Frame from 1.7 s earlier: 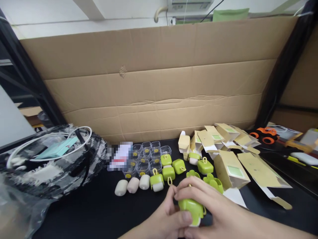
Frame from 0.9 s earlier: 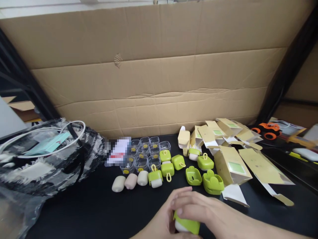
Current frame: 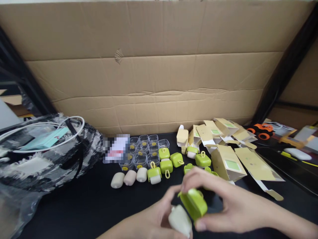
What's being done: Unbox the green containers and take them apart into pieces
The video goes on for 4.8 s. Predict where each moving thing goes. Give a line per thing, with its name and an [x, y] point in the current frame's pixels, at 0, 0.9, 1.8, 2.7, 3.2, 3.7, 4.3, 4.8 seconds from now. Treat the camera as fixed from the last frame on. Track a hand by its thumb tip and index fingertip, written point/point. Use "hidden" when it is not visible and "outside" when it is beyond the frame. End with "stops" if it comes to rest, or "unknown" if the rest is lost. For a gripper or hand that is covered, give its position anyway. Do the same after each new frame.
green container shell: [194, 202] [204, 190] [181, 195] [195, 174] [195, 169] [193, 165] stops
off-white inner pod: [180, 220] [108, 179] stops
yellow loop strap: hidden hidden [173, 183] [182, 191] [185, 204] stops
green container shell: [177, 159] [177, 159] [177, 159] [177, 159] [177, 159] [176, 160] [187, 201] [187, 212]
pale pink inner pod: hidden hidden hidden hidden hidden hidden [174, 205] [178, 215]
yellow loop strap: [180, 163] [180, 163] [180, 163] [180, 163] [180, 163] [186, 174] [195, 193] hidden
left hand: [194, 237]/[192, 199] [108, 182]/[110, 169] [188, 197]/[183, 192] [177, 190]/[177, 191] [188, 216]/[187, 194] [183, 210]/[185, 190] [174, 192]/[188, 185] [197, 231]/[194, 192]
right hand: [200, 224]/[185, 195] [200, 197]/[194, 178] [186, 199]/[191, 197] [200, 184]/[196, 179] [196, 170]/[197, 170] [179, 167]/[174, 154] [202, 204]/[179, 192] [192, 226]/[170, 207]

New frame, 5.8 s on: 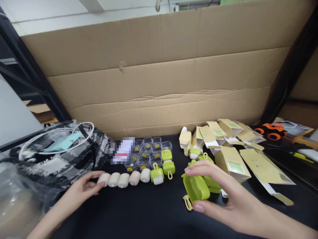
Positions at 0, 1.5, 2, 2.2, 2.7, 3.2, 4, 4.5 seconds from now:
green container shell: [197, 187] [182, 187] [183, 188] [185, 189] [167, 179] [178, 196] [185, 160] [185, 160]
yellow loop strap: hidden [172, 182] [175, 187] [176, 189] [191, 182] [201, 201] stops
green container shell: [166, 155] [166, 155] [166, 155] [166, 155] [166, 155] [166, 155] [165, 155] [176, 177]
yellow loop strap: [167, 153] [167, 153] [167, 153] [167, 153] [167, 153] [167, 153] [165, 152] [179, 166]
left hand: [106, 179]/[103, 174] [175, 184]/[178, 183] [180, 193]/[185, 177] [183, 201]/[181, 175] [172, 192]/[166, 169] [169, 185]/[181, 188] [176, 200]/[180, 204] [164, 183]/[190, 192]
right hand: [196, 202]/[189, 177] [189, 201]/[184, 177] [191, 195]/[182, 185] [187, 192]/[185, 194] [197, 189]/[197, 193] [190, 223]/[177, 180] [167, 152]/[165, 149] [179, 162]/[178, 165]

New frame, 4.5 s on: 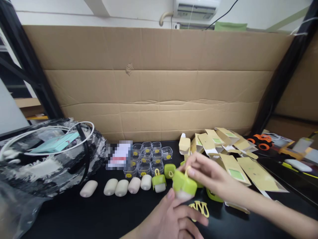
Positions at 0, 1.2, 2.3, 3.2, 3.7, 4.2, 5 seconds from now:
green container shell: [185, 183] [194, 225] [197, 223] [223, 213] [202, 202] [187, 187] [191, 203]
pale pink inner pod: [183, 196] [188, 226] [194, 237] [129, 210] [110, 202] stops
yellow loop strap: [187, 171] hidden hidden [225, 210] [207, 196] [196, 186] [192, 208]
left hand: [173, 189]/[198, 200] outside/[205, 213] outside/[205, 217] unknown
right hand: [189, 167]/[187, 170] outside outside/[189, 222] [228, 234]/[214, 192] [202, 223]/[194, 192] [195, 190]/[194, 190] [192, 224]/[180, 190]

